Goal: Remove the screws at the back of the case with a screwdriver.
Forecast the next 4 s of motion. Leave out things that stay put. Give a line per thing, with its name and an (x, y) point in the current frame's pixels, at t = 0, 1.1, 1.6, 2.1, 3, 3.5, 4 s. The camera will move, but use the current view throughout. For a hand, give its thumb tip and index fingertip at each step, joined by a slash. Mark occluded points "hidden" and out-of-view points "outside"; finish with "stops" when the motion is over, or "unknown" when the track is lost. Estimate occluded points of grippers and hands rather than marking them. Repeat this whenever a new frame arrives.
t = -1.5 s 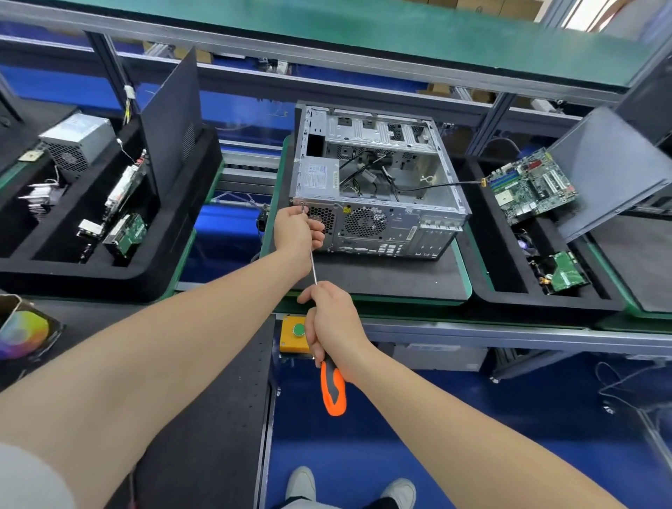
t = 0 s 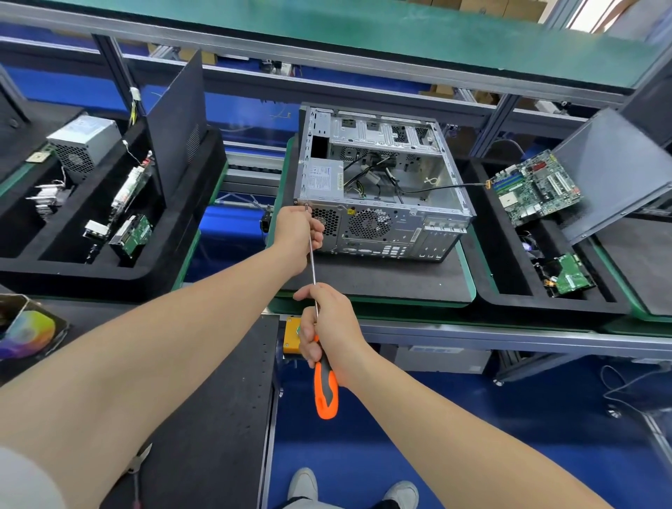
orange-handled screwdriver: (318, 325) (312, 319) (310, 322) (311, 318) (326, 323) (336, 327) (342, 325)
left hand: (304, 224)/(312, 216) (309, 221)/(315, 217) (309, 221)/(314, 215) (297, 217)/(305, 210) (318, 200)/(298, 180) stops
right hand: (310, 302)/(290, 301) (306, 284)/(302, 307) (309, 277)/(307, 311) (308, 276)/(302, 307) (320, 282)/(318, 315) (327, 290)/(322, 318) (341, 302)/(332, 312)

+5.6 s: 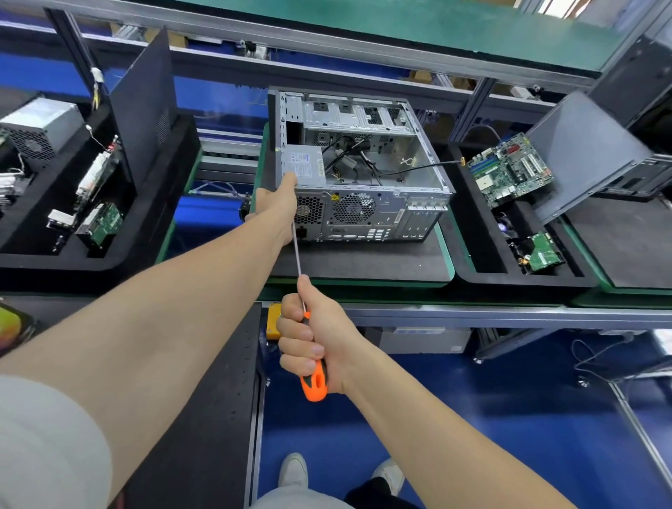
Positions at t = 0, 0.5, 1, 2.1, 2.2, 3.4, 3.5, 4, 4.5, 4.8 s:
orange-handled screwdriver: (306, 309) (324, 303) (291, 316) hidden hidden (318, 299) (310, 305) stops
right hand: (303, 276)/(299, 319) (317, 298)/(315, 317) (291, 294)/(281, 332) unknown

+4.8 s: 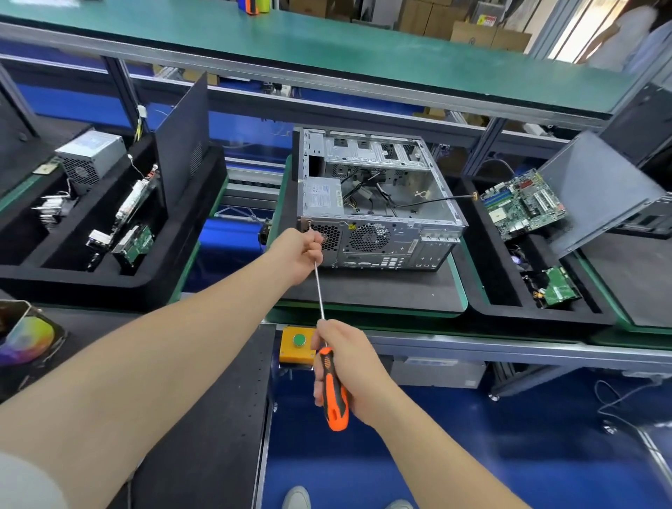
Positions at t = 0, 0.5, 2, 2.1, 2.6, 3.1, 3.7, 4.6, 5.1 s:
orange-handled screwdriver: (323, 329) (327, 325) (334, 326) (332, 325) (329, 325) (335, 323) (329, 325) (335, 324) (337, 322)
left hand: (314, 241)/(320, 236) (318, 240)/(322, 233) (313, 230)/(327, 230) (313, 232)/(327, 232) (315, 233)/(326, 231) (314, 234)/(325, 231) (314, 234)/(325, 230) (315, 238)/(318, 231) (309, 226)/(321, 228)
right hand: (321, 327)/(316, 353) (322, 327)/(321, 348) (331, 330)/(336, 353) (327, 323)/(321, 349) (325, 332)/(320, 348) (346, 322)/(337, 338) (326, 330)/(320, 342) (326, 309)/(327, 332) (338, 323)/(340, 332)

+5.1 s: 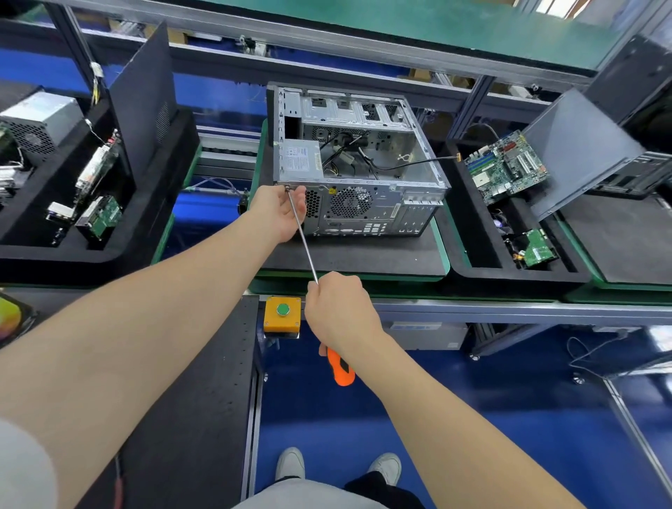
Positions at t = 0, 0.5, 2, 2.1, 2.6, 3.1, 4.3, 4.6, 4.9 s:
orange-handled screwdriver: (318, 288) (317, 289) (306, 289) (301, 293) (308, 292) (302, 293) (351, 299) (431, 278) (503, 242)
left hand: (287, 191)/(299, 193) (290, 193)/(304, 191) (287, 204)/(295, 194) (288, 206)/(298, 195) (289, 205)/(298, 191) (285, 198)/(296, 194) (375, 204)/(378, 200) (451, 186)/(457, 194) (483, 228)/(478, 234)
right hand: (319, 289)/(322, 298) (313, 277)/(320, 307) (296, 282)/(300, 306) (297, 285)/(294, 313) (305, 295)/(306, 312) (297, 290)/(288, 321) (343, 308)/(334, 317) (421, 291)/(410, 299) (495, 251)/(482, 257)

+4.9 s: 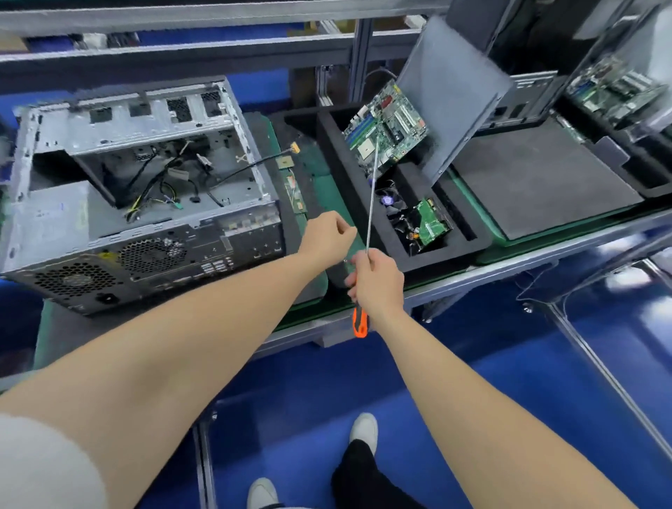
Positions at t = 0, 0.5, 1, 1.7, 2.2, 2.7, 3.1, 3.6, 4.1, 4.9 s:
orange-handled screwdriver: (369, 244) (381, 226) (262, 250) (62, 431) (148, 427) (145, 416) (146, 433) (125, 479) outside (82, 503)
open metal computer case: (142, 194) (142, 194) (142, 194) (142, 194) (142, 194) (142, 194) (153, 198) (150, 227) (153, 222) (153, 222)
left hand: (350, 226)/(346, 235) (348, 218)/(352, 229) (261, 143)/(287, 149) (18, 287)/(31, 285) (131, 319)/(145, 316) (98, 292)/(93, 275) (135, 227)/(130, 227) (100, 271)/(114, 259) (50, 371)/(76, 360) (66, 363)/(80, 345)
right hand: (362, 257)/(349, 268) (379, 237)/(367, 248) (261, 238)/(251, 289) (55, 405)/(54, 479) (146, 409)/(137, 460) (148, 402)/(139, 453) (144, 413)/(138, 462) (125, 454)/outside (82, 480)/outside (84, 469)/outside

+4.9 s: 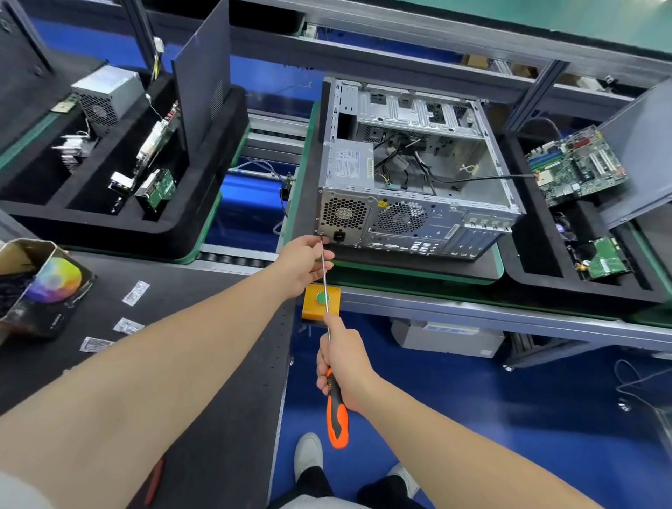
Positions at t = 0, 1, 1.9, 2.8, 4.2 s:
orange-handled screwdriver: (330, 340) (318, 337) (316, 329) (318, 334) (331, 321)
left hand: (318, 247)/(322, 240) (316, 252)/(323, 246) (327, 187)/(321, 155) (342, 170)/(341, 142) (340, 169)/(339, 141)
right hand: (329, 320)/(324, 360) (317, 309)/(316, 351) (316, 306)/(321, 347) (321, 313)/(322, 352) (329, 317)/(325, 352)

